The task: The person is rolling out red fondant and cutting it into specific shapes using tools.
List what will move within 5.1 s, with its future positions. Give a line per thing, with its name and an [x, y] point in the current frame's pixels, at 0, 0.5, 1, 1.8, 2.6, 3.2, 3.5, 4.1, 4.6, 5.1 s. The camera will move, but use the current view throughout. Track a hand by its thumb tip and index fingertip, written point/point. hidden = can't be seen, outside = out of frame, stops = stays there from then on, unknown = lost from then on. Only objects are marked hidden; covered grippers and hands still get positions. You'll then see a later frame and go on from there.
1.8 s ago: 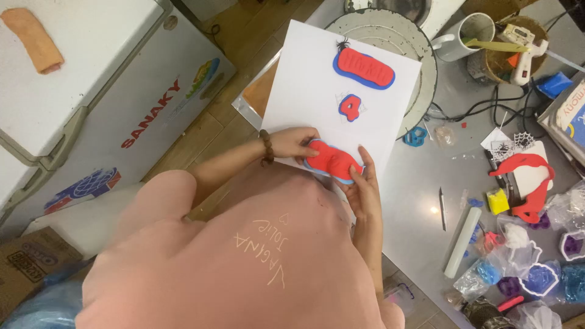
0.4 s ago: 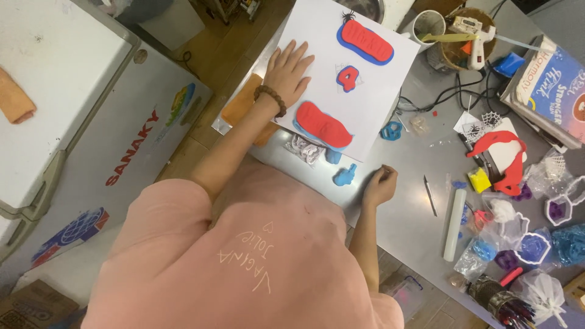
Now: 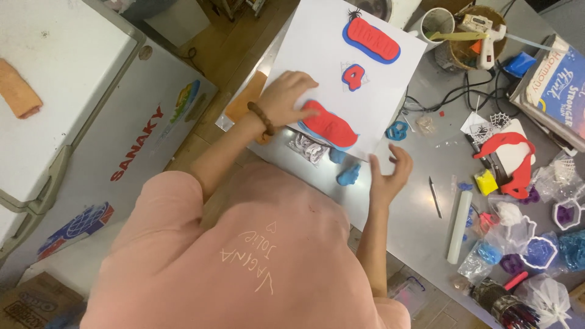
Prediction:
white square board: [346, 77] [351, 76] [351, 76] [351, 76] [344, 74] [346, 63] stops
red and light-blue layered fondant piece: [328, 125] [335, 125] [344, 121] [349, 127] [326, 97] [379, 156] [393, 174] [465, 196] [453, 219] [465, 223]
left hand: [314, 114]/[314, 87] [330, 143]/[339, 109] [331, 127]/[339, 109] [337, 133]/[330, 106] [331, 95]/[338, 95] [351, 161]/[348, 147] [357, 171]/[353, 158] [419, 163]/[422, 162] [474, 231]/[488, 220] [489, 256]/[514, 223]
right hand: [371, 156]/[390, 147] [346, 135]/[351, 125] [350, 125]/[357, 116] [369, 128]/[367, 110] [381, 131]/[356, 112] [385, 170]/[387, 158] [427, 195]/[425, 191] [543, 248]/[532, 238] [501, 246]/[480, 209] [523, 235]/[500, 200]

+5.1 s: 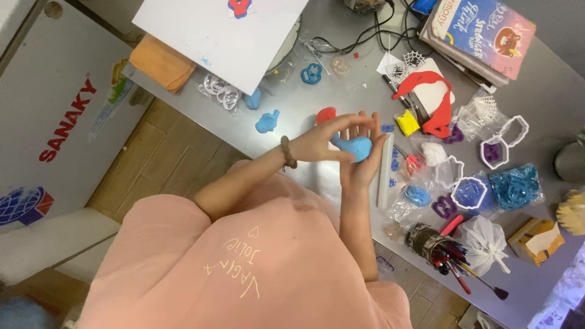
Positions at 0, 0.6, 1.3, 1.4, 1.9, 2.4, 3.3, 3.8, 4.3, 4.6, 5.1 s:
red and light-blue layered fondant piece: [352, 146] [325, 110] [339, 166] [345, 166] [355, 134] [302, 108] [371, 149] [327, 150] [349, 129] [349, 104] [350, 71]
small light-blue fondant lump: [267, 122] [267, 122] [267, 122] [267, 122] [267, 122] [267, 122] [267, 122] [267, 122] [267, 122] [269, 128] [305, 120]
left hand: [353, 159]/[369, 121] [309, 90]/[330, 58] [345, 146]/[363, 134] [346, 155]/[370, 141] [349, 146]/[357, 117] [304, 92]/[308, 90] [331, 135]/[341, 136] [323, 107]/[332, 127] [286, 139]/[284, 117] [270, 139]/[274, 122] [308, 109]/[308, 112]
right hand: [390, 138]/[374, 113] [357, 152]/[308, 131] [372, 148]/[349, 121] [378, 151]/[355, 119] [386, 117]/[366, 128] [300, 156]/[302, 131] [403, 138]/[380, 144] [324, 164]/[351, 142] [356, 106]/[353, 122] [362, 92]/[361, 90] [340, 69]/[356, 54]

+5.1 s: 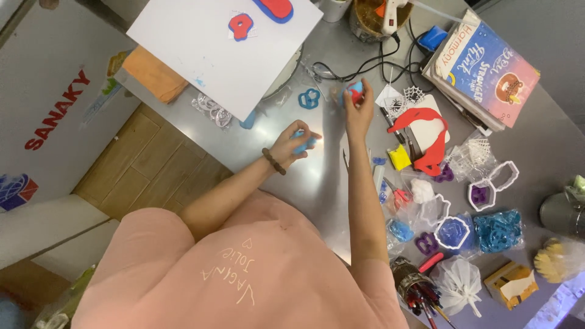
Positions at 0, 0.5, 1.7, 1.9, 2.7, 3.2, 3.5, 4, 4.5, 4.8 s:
red and light-blue layered fondant piece: [355, 92] [322, 63] stops
red fondant: [427, 136] [427, 136] [362, 181] [340, 188] [364, 195] [354, 204] [355, 211] [343, 192] [385, 199] [350, 188]
left hand: [307, 132]/[307, 134] [308, 114]/[302, 129] [359, 184]/[391, 166] [345, 174]/[355, 171] [362, 205]/[376, 180] [352, 207]/[368, 174] [367, 233]/[381, 202] [336, 161]/[339, 192] [330, 190]/[361, 185] [361, 194]/[358, 161]
right hand: [345, 92]/[363, 78] [348, 81]/[359, 60] [371, 191]/[376, 177] [361, 209]/[387, 185] [390, 194]/[370, 190] [376, 204]/[380, 171] [413, 213]/[441, 209] [321, 230]/[346, 207] [434, 212]/[398, 206] [374, 223]/[367, 188]

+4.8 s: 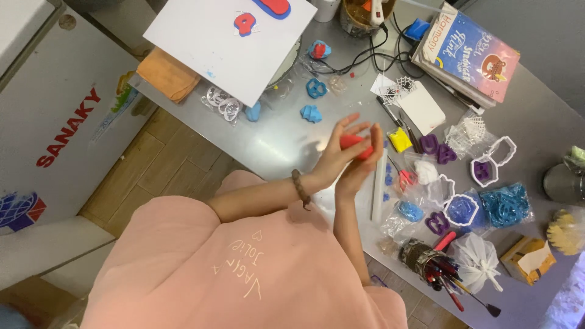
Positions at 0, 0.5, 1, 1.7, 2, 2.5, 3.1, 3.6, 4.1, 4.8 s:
red fondant: [356, 146] [337, 132] [384, 161] [353, 130] [335, 127] [367, 151] [342, 133] [332, 132] [301, 158] [323, 158]
left hand: [368, 144]/[361, 120] [352, 112]/[353, 131] [337, 133]/[383, 156] [362, 110]/[372, 106] [328, 91]/[338, 112] [326, 139]/[370, 145] [345, 122]/[360, 119] [341, 119]/[338, 136] [325, 160]/[325, 153] [342, 166]/[352, 143]
right hand: [383, 166]/[373, 138] [356, 184]/[352, 173] [382, 152]/[381, 139] [361, 182]/[376, 160] [371, 194]/[375, 177] [341, 148]/[358, 130] [344, 160]/[356, 121] [370, 175]/[373, 163] [359, 168]/[362, 159] [338, 185]/[342, 182]

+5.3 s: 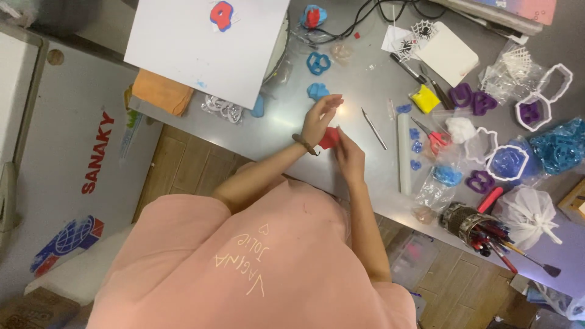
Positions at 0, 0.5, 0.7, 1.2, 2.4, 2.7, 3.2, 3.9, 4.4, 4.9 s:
red fondant: [328, 138] [330, 126] [321, 123] [333, 134] [337, 121] [341, 119] [342, 117] [331, 136] [317, 130] [324, 161]
left hand: [334, 109]/[339, 93] [355, 129]/[357, 104] [356, 129]/[365, 104] [334, 110]/[342, 103] [361, 125]/[368, 97] [364, 87]/[367, 70] [349, 121]/[351, 96] [316, 133]/[314, 125] [285, 119]/[286, 110] [312, 181]/[325, 146]
right hand: [338, 141]/[342, 127] [365, 174]/[363, 164] [371, 181]/[371, 172] [329, 145]/[344, 130] [378, 171]/[375, 162] [351, 151]/[352, 140] [353, 145]/[355, 131] [320, 121]/[321, 106] [295, 109]/[320, 87] [362, 144]/[357, 121]

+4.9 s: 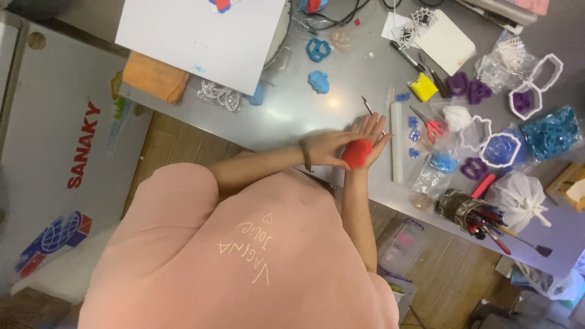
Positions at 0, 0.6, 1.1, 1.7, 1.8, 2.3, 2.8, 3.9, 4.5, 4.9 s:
red fondant: [356, 153] [388, 158] [396, 120] [422, 142] [428, 145] [433, 147] [434, 168] [419, 136] [398, 139] [410, 156]
left hand: [349, 172]/[364, 137] [387, 160]/[365, 167] [390, 125]/[402, 111] [416, 134]/[418, 128] [416, 141]/[419, 132] [402, 161]/[409, 142] [423, 185]/[453, 152] [415, 159]/[414, 124] [407, 131]/[410, 125] [415, 159]/[434, 146]
right hand: [393, 136]/[385, 115] [412, 141]/[389, 148] [396, 126]/[415, 99] [431, 144]/[424, 120] [454, 134]/[430, 128] [474, 140]/[446, 135] [506, 175]/[529, 139] [429, 155]/[414, 121] [395, 153]/[372, 143] [448, 184]/[407, 124]

